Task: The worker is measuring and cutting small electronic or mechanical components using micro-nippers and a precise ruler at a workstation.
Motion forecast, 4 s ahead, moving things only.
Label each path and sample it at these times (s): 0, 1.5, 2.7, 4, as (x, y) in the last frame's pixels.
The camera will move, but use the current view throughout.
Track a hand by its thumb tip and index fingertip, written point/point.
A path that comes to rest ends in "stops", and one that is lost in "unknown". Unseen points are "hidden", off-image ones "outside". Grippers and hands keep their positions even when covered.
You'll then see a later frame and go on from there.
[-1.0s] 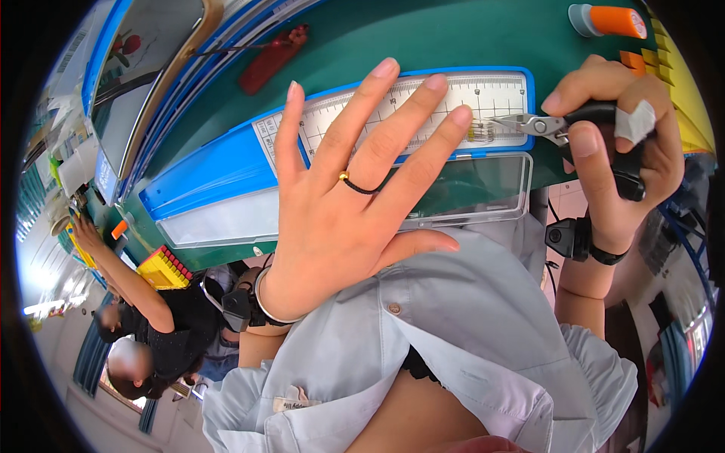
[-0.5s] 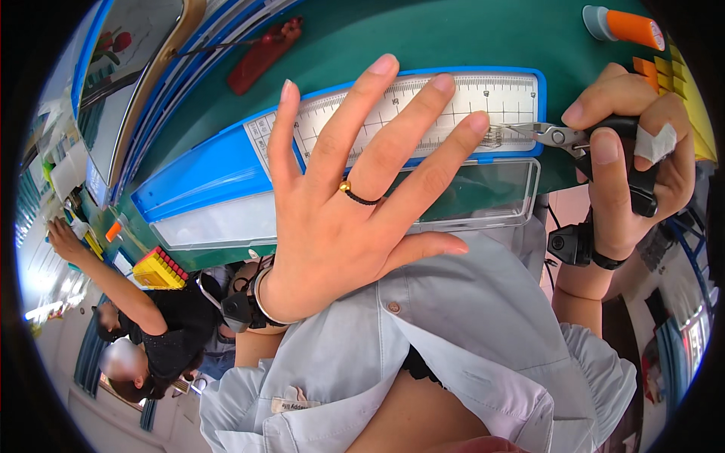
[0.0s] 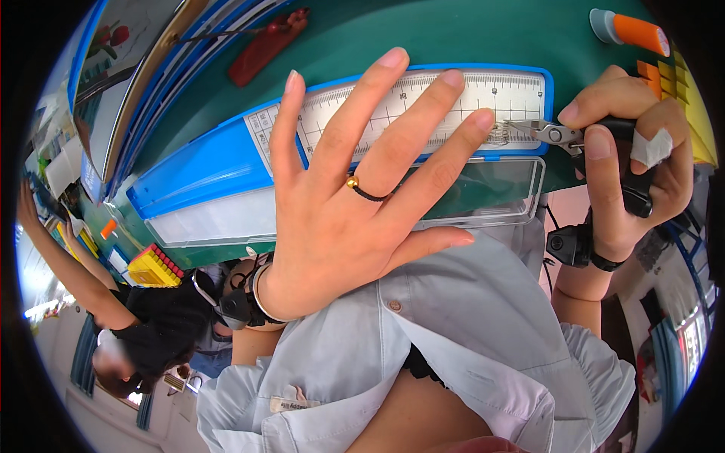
black-handled micro-nippers: (579, 138) (600, 139) hidden hidden
left hand: (476, 245)/(462, 125) (464, 241)/(438, 109) (325, 228)/(251, 164) (555, 379)/(642, 412)
right hand: (595, 122)/(636, 154) (581, 137)/(638, 149) unknown

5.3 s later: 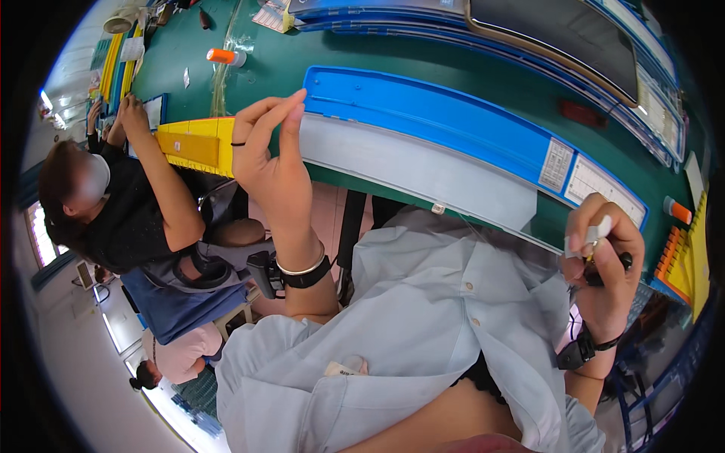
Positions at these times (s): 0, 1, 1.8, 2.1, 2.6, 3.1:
black-handled micro-nippers: (595, 270) (568, 244) stops
left hand: (299, 108)/(299, 99) (299, 97)/(289, 89) (297, 92)/(269, 83) (300, 95)/(268, 88) (297, 96)/(264, 97) (302, 94)/(255, 88)
right hand: (607, 242)/(593, 241) (575, 227)/(560, 234) (579, 226)/(561, 233) (582, 227)/(563, 234) stops

